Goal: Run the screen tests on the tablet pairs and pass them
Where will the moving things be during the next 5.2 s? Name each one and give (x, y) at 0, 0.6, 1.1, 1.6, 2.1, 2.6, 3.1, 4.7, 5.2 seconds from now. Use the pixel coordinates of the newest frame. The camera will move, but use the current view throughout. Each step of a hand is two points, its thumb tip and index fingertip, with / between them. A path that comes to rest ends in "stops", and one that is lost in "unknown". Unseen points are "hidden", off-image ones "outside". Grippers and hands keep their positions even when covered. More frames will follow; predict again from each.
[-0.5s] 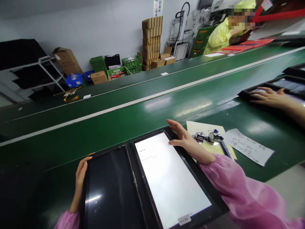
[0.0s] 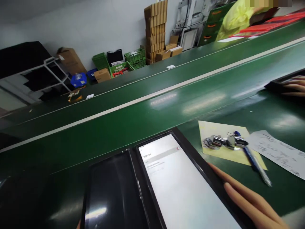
black tray with two tablets: (145, 194) (126, 122) (165, 115) stops
clear protective screen film: hidden (175, 176) (175, 176) (174, 176) (154, 139) (150, 141) (147, 124) hidden outside
clear protective screen film: hidden (121, 204) (121, 204) (121, 204) (121, 204) (121, 204) (121, 204) (121, 204) (108, 169)
left hand: (88, 174)/(90, 160) (95, 133)/(98, 133) outside outside/(142, 224) (138, 148)/(136, 150) (141, 153)/(139, 156) (136, 136)/(134, 139) outside (86, 169)/(81, 171)
right hand: (221, 183)/(207, 163) (155, 110)/(154, 111) (188, 224)/outside outside (226, 228)/(221, 203) outside/(218, 200) (228, 218)/(215, 193) unknown

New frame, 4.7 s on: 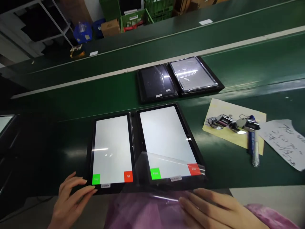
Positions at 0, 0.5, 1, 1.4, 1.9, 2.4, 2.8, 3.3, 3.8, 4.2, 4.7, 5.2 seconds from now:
clear protective screen film: hidden (169, 189) (160, 142) stops
clear protective screen film: (112, 150) (105, 124) (112, 119) (116, 120) (117, 119) (75, 116) (77, 124) (76, 123) (80, 124) (113, 163) (117, 190) (107, 214)
left hand: (87, 186)/(92, 187) (85, 119)/(81, 121) (92, 110)/(92, 115) (95, 110)/(95, 114) (96, 111)/(95, 115) (36, 120)/(42, 122) (38, 130)/(45, 132) (39, 136)/(44, 138) (40, 137)/(46, 139) (92, 178)/(99, 174) (106, 222)/(118, 213) (95, 223)/(101, 219)

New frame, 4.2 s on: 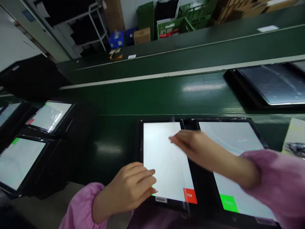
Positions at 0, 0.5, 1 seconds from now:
clear protective screen film: (164, 172) (167, 206) outside
left hand: (154, 186)/(158, 182) outside outside

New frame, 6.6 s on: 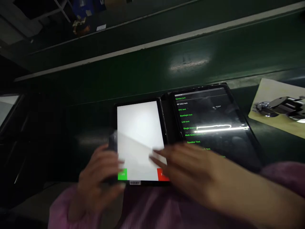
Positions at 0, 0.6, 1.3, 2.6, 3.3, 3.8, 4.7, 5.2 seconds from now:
black tray with two tablets: (173, 137) (173, 137) (173, 137) (174, 141) (173, 142) (174, 144) (177, 141) (177, 141)
clear protective screen film: (141, 159) (141, 145) stops
left hand: (121, 174)/(123, 166) (109, 191)/(116, 180) (119, 177)/(120, 155) (118, 102)/(120, 103) (115, 104)/(116, 107) (114, 102)/(117, 105) (114, 170)/(105, 149) (117, 122)/(116, 108)
right hand: (165, 168)/(152, 157) (225, 156)/(208, 147) unknown

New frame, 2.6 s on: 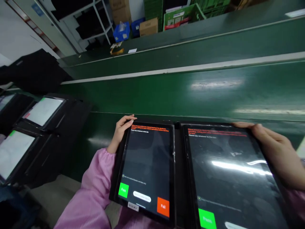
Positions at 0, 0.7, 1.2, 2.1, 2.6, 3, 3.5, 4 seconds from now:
left hand: (133, 120)/(135, 120) (131, 121)/(131, 123) (130, 119)/(132, 120) (117, 183)/(113, 160) (129, 139)/(130, 125) (131, 140)/(136, 132) (136, 135)/(138, 128) (136, 142)/(136, 131)
right hand: (251, 124)/(234, 125) (262, 124)/(238, 126) (265, 125)/(243, 129) outside (199, 140)/(195, 129) unknown

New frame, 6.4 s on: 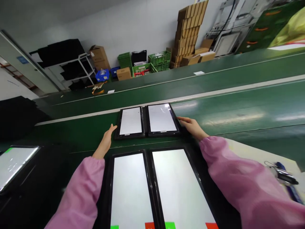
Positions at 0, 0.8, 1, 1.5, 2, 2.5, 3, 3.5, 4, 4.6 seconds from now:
black tray with two tablets: (145, 121) (159, 131) stops
clear protective screen film: (181, 190) (181, 190) (179, 189) (173, 156) (170, 158) (172, 157) (167, 139) (179, 186) outside outside
left hand: (114, 125)/(119, 126) outside/(101, 199) outside/(118, 205) (159, 154)/(156, 155) (155, 151)/(152, 152) (155, 149)/(153, 150) (148, 141)/(147, 143) (153, 195)/(156, 185) (143, 152)/(142, 151) (140, 152)/(139, 154)

